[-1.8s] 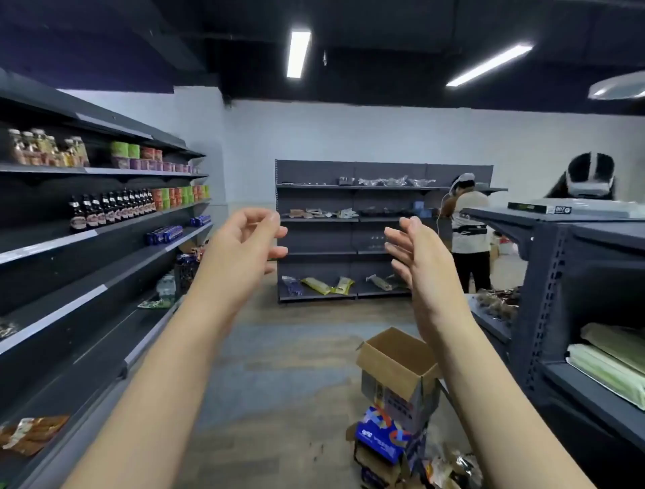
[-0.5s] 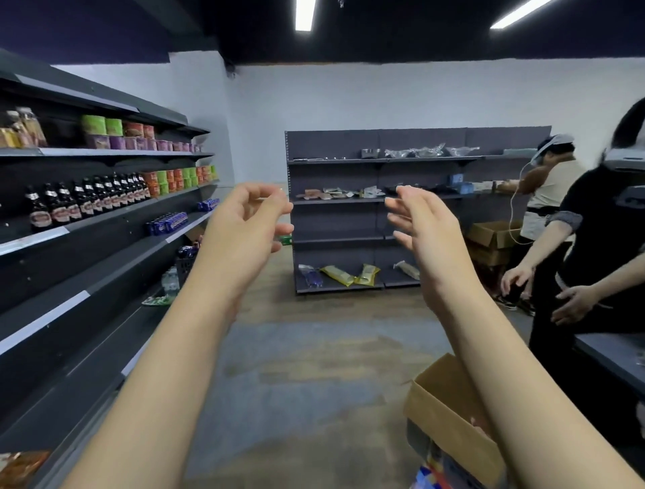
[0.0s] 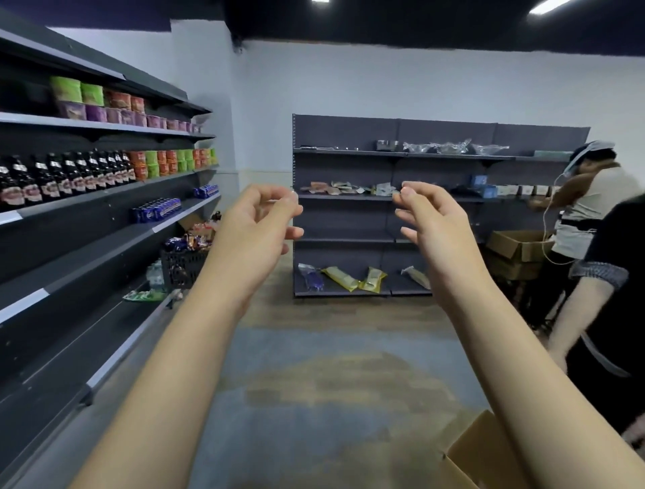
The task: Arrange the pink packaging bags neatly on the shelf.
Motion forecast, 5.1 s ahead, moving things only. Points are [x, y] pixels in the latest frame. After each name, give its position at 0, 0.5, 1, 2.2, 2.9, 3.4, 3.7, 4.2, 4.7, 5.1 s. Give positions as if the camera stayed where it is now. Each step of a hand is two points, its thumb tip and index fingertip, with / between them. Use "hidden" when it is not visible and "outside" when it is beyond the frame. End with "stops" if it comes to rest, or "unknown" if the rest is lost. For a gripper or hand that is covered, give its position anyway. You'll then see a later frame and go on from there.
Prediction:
left hand: [293, 188]/[299, 189] [284, 153]/[287, 152] [302, 156]/[305, 155] [311, 146]/[313, 147] [314, 152]/[315, 152] [321, 154]/[322, 154] [317, 157]/[318, 157] [310, 159]/[312, 159] [309, 165]/[310, 164] [313, 170]/[313, 170]
right hand: [403, 186]/[396, 182] [341, 148]/[336, 149] [339, 152]/[336, 154] [329, 149]/[327, 149] [329, 154]/[328, 153] [332, 157]/[332, 156] [328, 158]/[327, 157] [320, 160]/[318, 159] [319, 166]/[317, 165] [321, 170]/[320, 170]

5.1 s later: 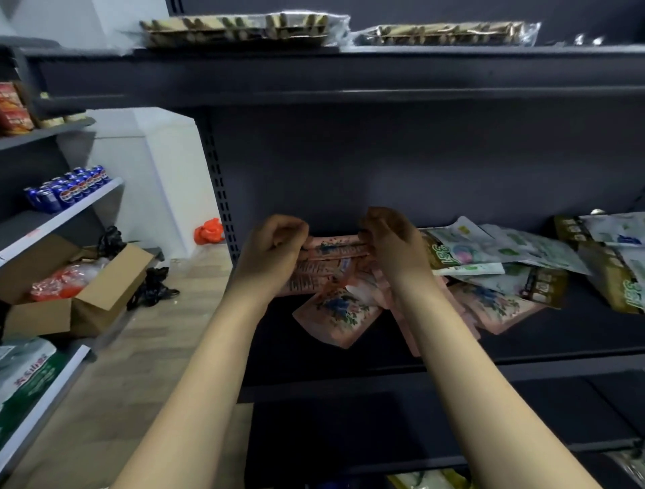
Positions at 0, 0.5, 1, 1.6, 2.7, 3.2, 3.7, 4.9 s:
pink floral pouch: [334, 246] [334, 246] [355, 241] [349, 191] [288, 184] [270, 209] [268, 217] [263, 211]
left hand: [306, 222]/[311, 224] [345, 228]/[332, 215] [326, 235]/[326, 238] [324, 207]/[334, 212] [301, 235]/[274, 215] [274, 240]/[254, 230] [268, 255]/[259, 249] [274, 258]/[270, 241]
right hand: [363, 217]/[356, 213] [384, 188]/[371, 198] [412, 204]/[405, 213] [366, 202]/[374, 204] [292, 233]/[299, 202] [290, 230]/[292, 224] [292, 251]/[302, 226] [296, 253]/[307, 241]

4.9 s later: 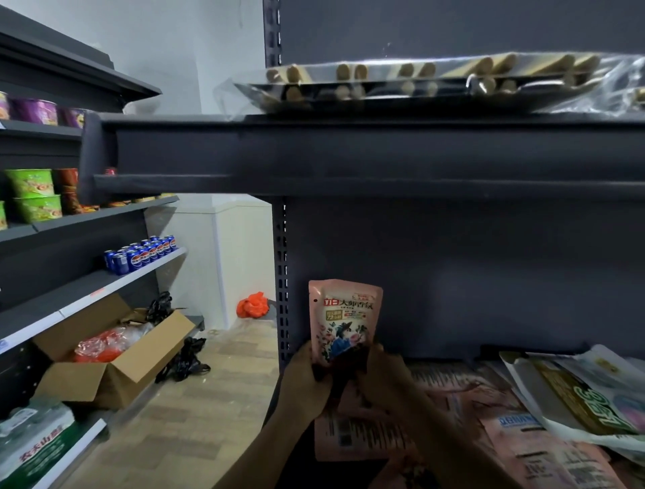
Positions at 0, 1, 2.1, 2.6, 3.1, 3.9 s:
pink floral pouch: [344, 323] [449, 356] stops
pink floral pouch: hidden [414, 402] [395, 349] [374, 322] [348, 338] [353, 352]
left hand: [333, 368]/[329, 343] [418, 393]/[399, 387] [358, 323]/[379, 329] [349, 376]/[345, 368] [315, 371]/[312, 375] [317, 391]/[321, 396]
right hand: [360, 365]/[373, 348] [431, 349]/[418, 335] [401, 411]/[377, 386] [370, 373]/[359, 349] [347, 366]/[338, 349] [359, 384]/[358, 361]

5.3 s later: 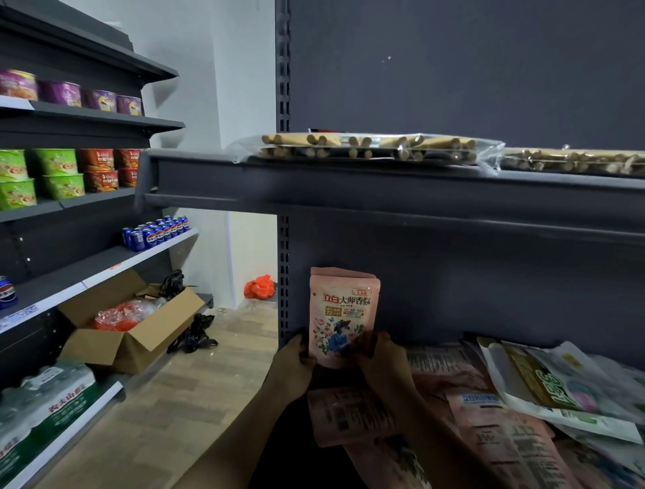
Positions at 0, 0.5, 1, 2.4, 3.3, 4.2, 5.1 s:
pink floral pouch: [349, 414] [364, 413] [381, 411] [364, 325] [346, 348] [342, 349] [345, 299]
pink floral pouch: [388, 464] [388, 464] [388, 464] [388, 464] [388, 464] [388, 464] [428, 415]
left hand: [309, 358]/[312, 335] [332, 375]/[323, 340] [358, 381]/[356, 371] [344, 366]/[347, 349] [319, 376]/[318, 349] [312, 373]/[305, 348] [332, 392]/[330, 387]

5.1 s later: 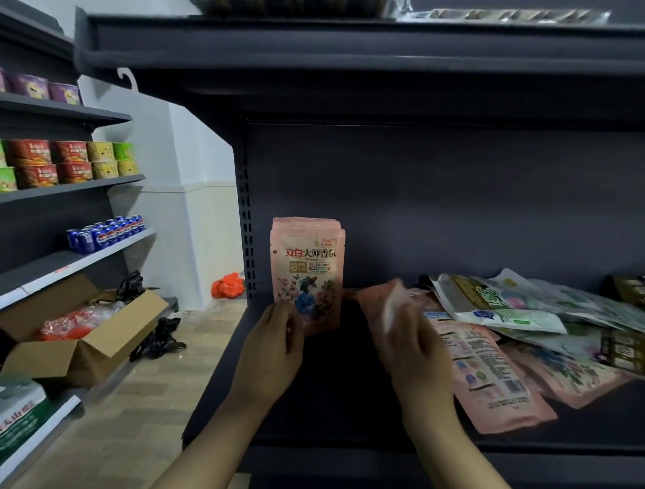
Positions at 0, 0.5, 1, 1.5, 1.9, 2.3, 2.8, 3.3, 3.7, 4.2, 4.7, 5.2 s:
pink floral pouch: [388, 318] [351, 276] [322, 276] [305, 291] [305, 297] [308, 296] [304, 294] [304, 250] stops
pink floral pouch: [486, 373] [486, 373] [486, 373] [486, 373] [486, 373] [486, 373] [486, 373] [500, 376] [492, 372] [497, 351] [456, 270] [390, 282]
left hand: [300, 322]/[298, 319] [289, 274]/[332, 306] [301, 287]/[320, 283] [290, 299]/[301, 292] [292, 303]/[289, 292] [293, 308]/[287, 299] [281, 298]/[264, 284] [331, 315]/[326, 312] [337, 323]/[332, 322] [364, 306]/[367, 296] [495, 313]/[452, 293] [391, 319]/[384, 292]
right hand: [405, 305]/[373, 320] [343, 314]/[338, 281] [297, 342]/[306, 292] [317, 322]/[326, 321] [322, 329]/[332, 322] [323, 331]/[332, 316] [343, 321]/[347, 310] [404, 337]/[433, 315] [418, 362]/[435, 325] [469, 328]/[464, 333] [506, 251]/[473, 258] [387, 332]/[387, 312]

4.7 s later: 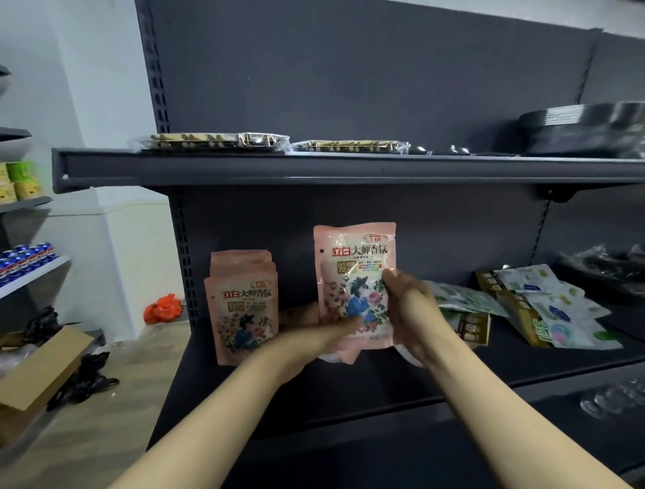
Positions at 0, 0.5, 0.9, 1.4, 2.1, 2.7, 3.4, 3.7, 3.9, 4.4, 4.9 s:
pink floral pouch: [356, 287] [310, 302] [252, 337] [252, 336] [245, 336] stops
pink floral pouch: [334, 333] [334, 333] [334, 333] [334, 333] [334, 333] [334, 333] [338, 331] [340, 330] [350, 325] [346, 306] [339, 275]
left hand: [370, 320]/[352, 305] [309, 332]/[305, 311] [257, 360]/[250, 347] [252, 364]/[240, 353] [245, 319]/[215, 311] [320, 260]/[317, 260] unknown
right hand: [382, 274]/[364, 279] [307, 341]/[309, 325] [251, 363]/[261, 352] [253, 366]/[268, 354] [300, 343]/[299, 332] [383, 297]/[380, 306] [393, 308]/[388, 315] [387, 304]/[381, 310] [393, 308]/[391, 315] [396, 275]/[379, 296] [352, 310]/[340, 298]

